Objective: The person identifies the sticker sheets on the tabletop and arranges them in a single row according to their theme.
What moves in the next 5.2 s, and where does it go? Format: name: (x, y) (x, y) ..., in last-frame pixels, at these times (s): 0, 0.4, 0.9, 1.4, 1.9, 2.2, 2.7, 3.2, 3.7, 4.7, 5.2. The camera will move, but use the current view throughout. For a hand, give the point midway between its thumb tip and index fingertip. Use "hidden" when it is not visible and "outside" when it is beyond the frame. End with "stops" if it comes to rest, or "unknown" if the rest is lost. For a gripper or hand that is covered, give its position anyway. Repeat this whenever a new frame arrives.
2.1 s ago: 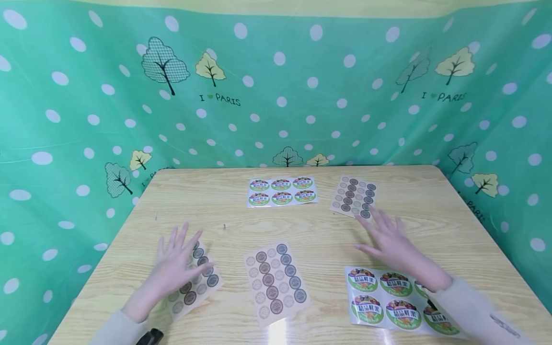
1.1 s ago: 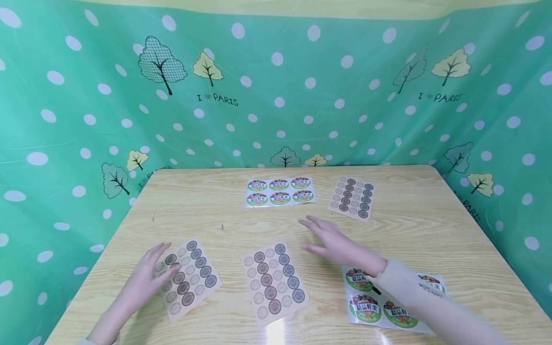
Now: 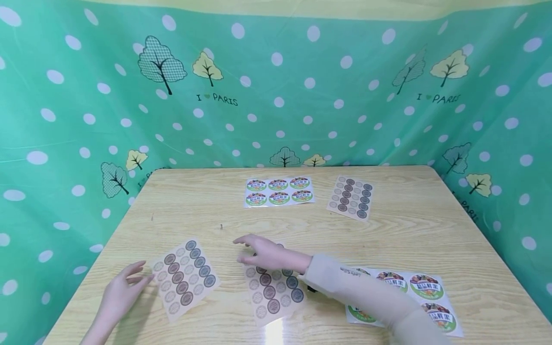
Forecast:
brown round-sticker sheet: (185, 278) (185, 278) (185, 278) (182, 275) (179, 277) (180, 277) (180, 275) (178, 276) (179, 267) (174, 242) (177, 238)
left hand: (140, 270) (137, 275) (138, 279) (141, 280) (144, 283) (141, 283) (138, 279) (147, 273) (147, 263) (148, 237) (149, 234)
right hand: (231, 252) (215, 262) (204, 268) (198, 267) (193, 272) (194, 272) (194, 272) (198, 264) (200, 259) (191, 241) (192, 239)

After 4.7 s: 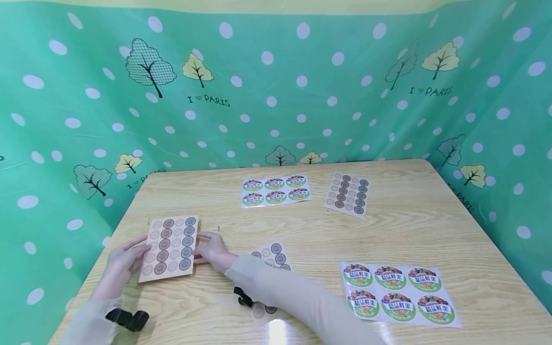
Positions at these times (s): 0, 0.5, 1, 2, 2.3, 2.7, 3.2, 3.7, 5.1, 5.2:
left hand: (144, 242) (145, 239) (145, 243) (151, 239) (160, 236) (179, 237) (198, 244) (213, 255) (228, 268) (228, 268)
right hand: (188, 245) (189, 243) (188, 245) (192, 247) (203, 242) (221, 238) (248, 236) (275, 244) (286, 259) (286, 259)

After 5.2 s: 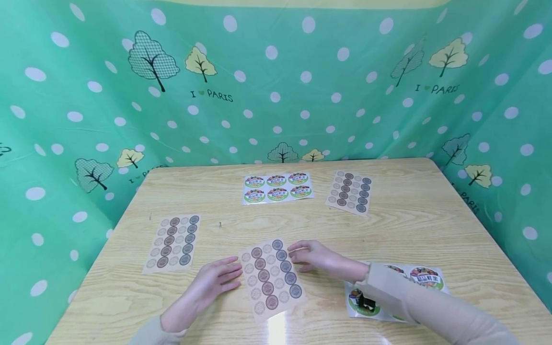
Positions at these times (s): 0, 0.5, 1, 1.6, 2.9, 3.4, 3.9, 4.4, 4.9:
brown round-sticker sheet: (271, 277) (270, 277) (270, 275) (270, 271) (247, 254) (236, 248) (227, 243) (223, 241) (220, 240)
left hand: (229, 264) (234, 262) (237, 257) (236, 255) (217, 235) (207, 228) (202, 225) (199, 223) (198, 222)
right hand: (287, 257) (288, 257) (288, 256) (288, 253) (270, 243) (257, 237) (247, 234) (242, 234) (238, 233)

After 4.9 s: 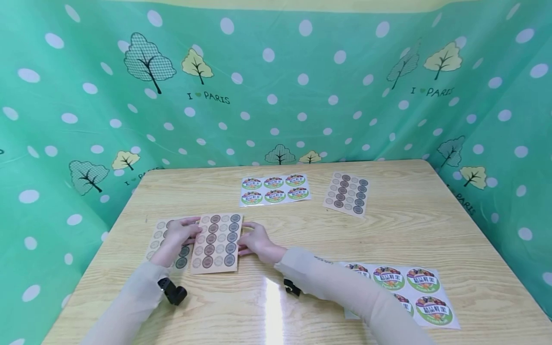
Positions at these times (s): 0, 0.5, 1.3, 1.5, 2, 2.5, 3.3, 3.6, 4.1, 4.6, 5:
left hand: (194, 225) (195, 225) (195, 227) (195, 226) (194, 225) (200, 221) (220, 217) (231, 214) (250, 211) (269, 210) (282, 209)
right hand: (235, 235) (236, 235) (235, 236) (235, 235) (236, 235) (240, 235) (264, 227) (276, 221) (295, 213) (316, 206) (328, 202)

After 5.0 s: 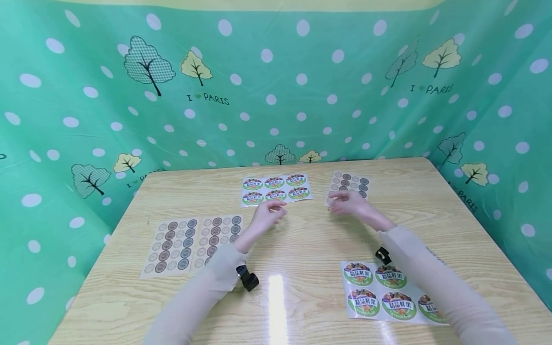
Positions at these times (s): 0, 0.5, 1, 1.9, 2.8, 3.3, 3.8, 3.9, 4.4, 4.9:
left hand: (283, 209) (297, 209) (309, 205) (324, 200) (325, 197) (326, 200) stops
right hand: (329, 201) (342, 196) (352, 190) (362, 181) (368, 179) (368, 180) (366, 182) stops

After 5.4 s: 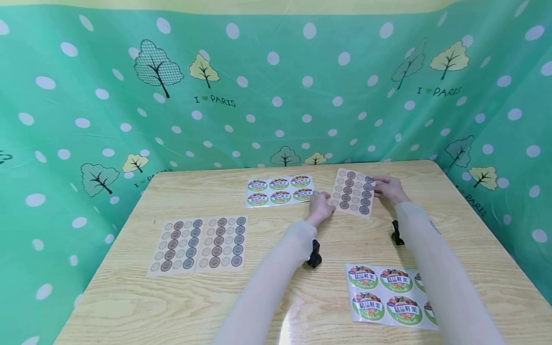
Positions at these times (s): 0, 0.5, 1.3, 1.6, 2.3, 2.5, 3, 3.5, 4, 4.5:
brown round-sticker sheet: (354, 192) (353, 190) (347, 193) (342, 195) (323, 203) (318, 206) (307, 214) (297, 220) (286, 226) (278, 233)
left hand: (331, 202) (331, 198) (325, 202) (320, 204) (300, 215) (293, 219) (282, 228) (272, 235) (260, 242) (250, 248)
right hand: (373, 183) (375, 182) (369, 183) (364, 184) (345, 190) (338, 192) (327, 198) (318, 202) (307, 209) (298, 214)

